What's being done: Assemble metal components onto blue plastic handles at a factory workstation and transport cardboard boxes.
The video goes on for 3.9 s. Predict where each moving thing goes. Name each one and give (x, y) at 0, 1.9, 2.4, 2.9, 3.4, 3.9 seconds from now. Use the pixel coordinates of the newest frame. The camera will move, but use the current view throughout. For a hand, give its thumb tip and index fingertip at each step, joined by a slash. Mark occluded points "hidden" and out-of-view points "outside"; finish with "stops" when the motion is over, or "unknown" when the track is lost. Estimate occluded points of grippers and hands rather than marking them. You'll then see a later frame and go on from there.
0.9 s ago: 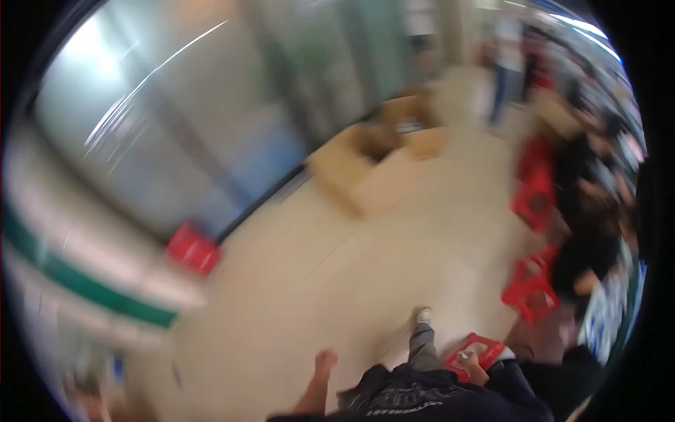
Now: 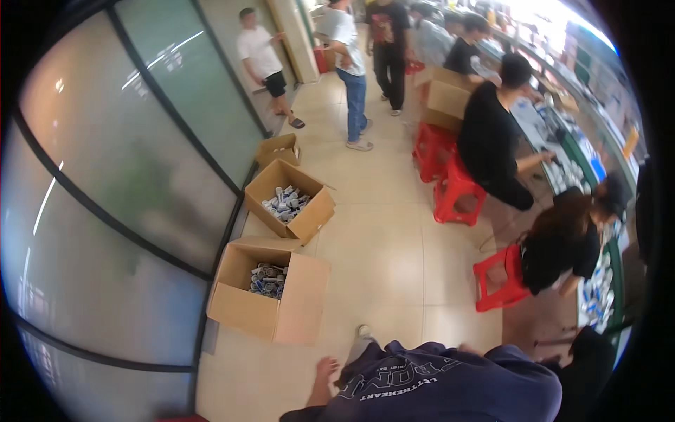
small white object: hidden (355, 135) (326, 115) (306, 102) (291, 93) (268, 83)
left hand: (329, 356)/(332, 358) (242, 111)/(244, 108) (272, 97)/(273, 97) (272, 65)/(274, 64) (247, 82)/(247, 82) (231, 84)/(232, 85)
right hand: (453, 344)/(459, 344) (353, 138)/(356, 138) (369, 130)/(370, 133) (346, 117)/(345, 119) (289, 94)/(292, 95) (269, 84)/(268, 85)

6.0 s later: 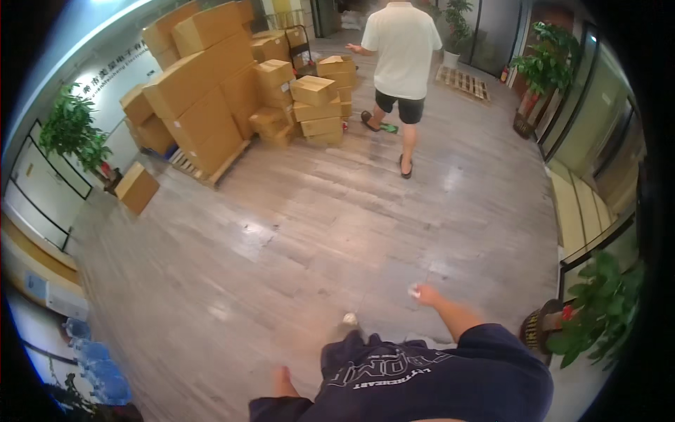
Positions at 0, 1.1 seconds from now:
small white object: (415, 291) (380, 140)
left hand: (279, 365)/(285, 367) (289, 165)/(292, 167)
right hand: (408, 293)/(412, 292) (378, 140)/(379, 142)

